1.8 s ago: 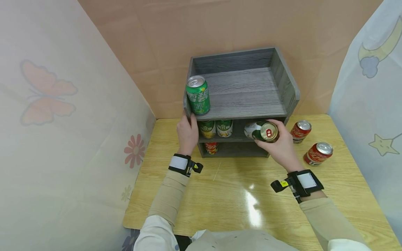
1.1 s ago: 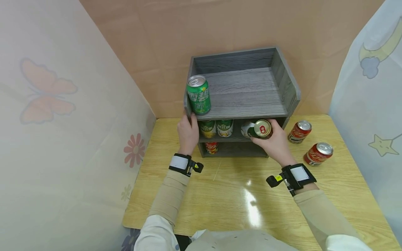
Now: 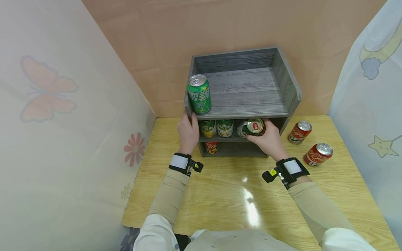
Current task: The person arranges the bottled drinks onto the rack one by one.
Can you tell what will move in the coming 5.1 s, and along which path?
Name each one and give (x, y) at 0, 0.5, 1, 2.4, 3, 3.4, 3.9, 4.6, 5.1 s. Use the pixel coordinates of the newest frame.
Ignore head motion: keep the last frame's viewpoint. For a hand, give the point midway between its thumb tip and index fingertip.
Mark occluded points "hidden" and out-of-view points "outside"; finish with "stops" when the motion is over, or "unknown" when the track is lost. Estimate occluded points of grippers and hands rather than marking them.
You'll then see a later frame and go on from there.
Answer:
right hand: (256, 128) (253, 127) (251, 124) (250, 120) (249, 120) (249, 119) (249, 119) (249, 123) (258, 124)

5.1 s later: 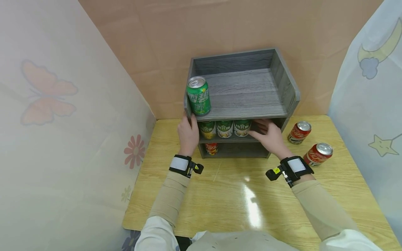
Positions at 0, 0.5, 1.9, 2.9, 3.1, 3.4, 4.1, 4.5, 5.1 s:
right hand: (257, 125) (269, 128) (321, 118) (328, 127) (331, 130) (334, 134) (329, 144) (329, 149) (330, 153)

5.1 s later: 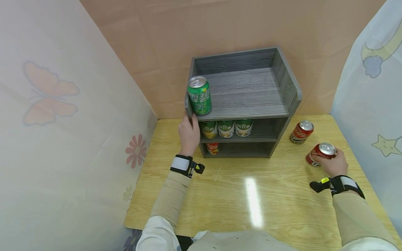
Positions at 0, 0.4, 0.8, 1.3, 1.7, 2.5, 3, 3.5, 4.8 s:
right hand: (332, 153) (333, 154) (334, 155) (332, 157) (331, 158) (334, 161) (336, 163) (336, 163) (332, 153)

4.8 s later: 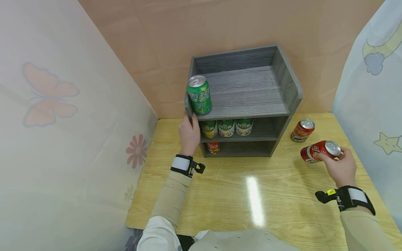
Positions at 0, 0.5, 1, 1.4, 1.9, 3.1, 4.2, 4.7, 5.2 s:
red Coca-Cola can: (320, 151) (319, 148) (318, 142) (318, 139) (315, 136) (291, 138) (269, 145) (257, 150) (249, 152)
right hand: (334, 152) (329, 147) (330, 142) (330, 138) (327, 136) (301, 138) (277, 147) (266, 152) (256, 155)

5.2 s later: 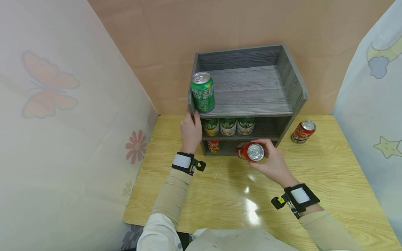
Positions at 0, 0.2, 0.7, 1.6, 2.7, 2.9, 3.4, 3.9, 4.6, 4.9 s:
red Coca-Cola can: (251, 151) (249, 153) (244, 154) (240, 156) (239, 150) (239, 149) (238, 147) (235, 146) (231, 145) (231, 145)
right hand: (257, 154) (255, 156) (247, 157) (244, 159) (245, 153) (245, 151) (244, 146) (240, 144) (234, 143) (234, 143)

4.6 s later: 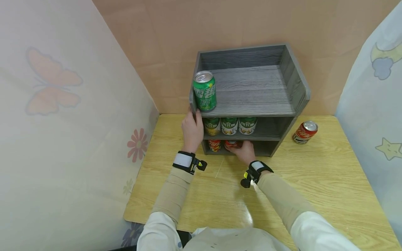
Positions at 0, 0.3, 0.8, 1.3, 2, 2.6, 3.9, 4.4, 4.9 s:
right hand: (235, 143) (236, 142) (236, 141) (234, 141) (234, 142) (241, 146) (272, 159) (308, 151) (334, 116)

